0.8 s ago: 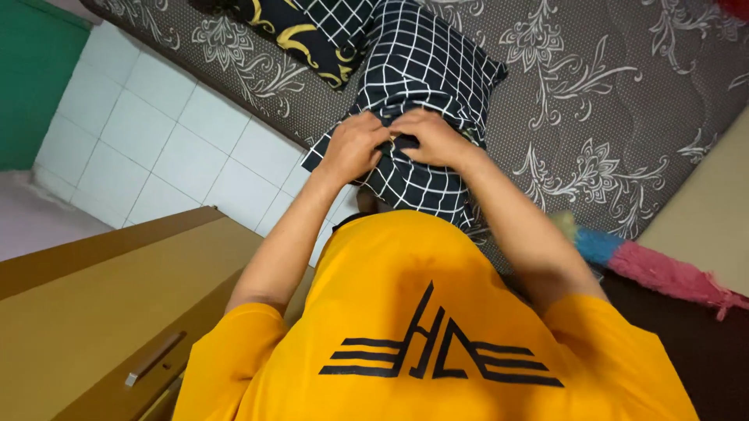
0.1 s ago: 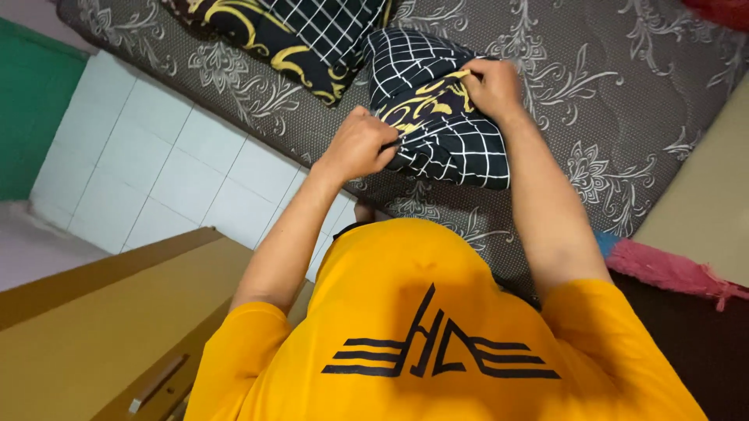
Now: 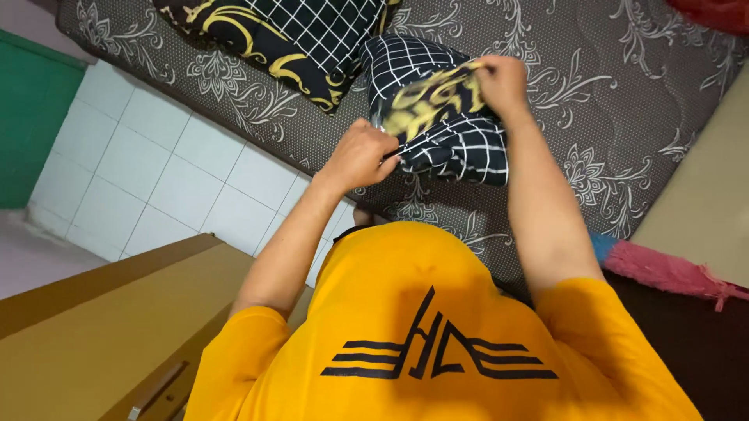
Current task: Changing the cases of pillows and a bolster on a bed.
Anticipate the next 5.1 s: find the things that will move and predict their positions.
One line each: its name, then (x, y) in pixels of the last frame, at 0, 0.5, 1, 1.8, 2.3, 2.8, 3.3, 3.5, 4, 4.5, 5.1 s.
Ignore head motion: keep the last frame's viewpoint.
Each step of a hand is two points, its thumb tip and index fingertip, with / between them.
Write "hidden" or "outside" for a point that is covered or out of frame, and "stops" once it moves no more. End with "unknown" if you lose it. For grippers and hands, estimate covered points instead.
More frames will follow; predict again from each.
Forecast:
black pillowcase with white grid: (435, 115) (439, 148) (438, 156) (435, 94) (467, 118) (443, 98) (440, 113) (435, 115) (432, 116) (441, 101) (452, 78)
black pillow with gold swirls: (431, 103) (417, 101) (415, 95) (413, 130) (381, 95) (408, 159) (397, 178) (393, 179) (390, 183) (405, 180) (426, 164)
left hand: (396, 160)/(385, 157) (404, 161)/(399, 151) (400, 129)/(390, 128) (400, 131)/(408, 115) (336, 53)/(339, 41) (376, 142)/(387, 131) (436, 190)/(426, 153) (445, 206)/(440, 168) (446, 188)/(435, 184) (420, 167)/(413, 164) (413, 181)/(395, 177)
right hand: (481, 69)/(480, 66) (467, 92)/(467, 75) (460, 170)/(461, 135) (453, 169)/(459, 152) (478, 173)/(477, 165) (482, 143)/(489, 121) (461, 172)/(457, 151) (461, 177)/(454, 157) (458, 166)/(460, 158) (457, 143)/(455, 128) (508, 106)/(505, 97)

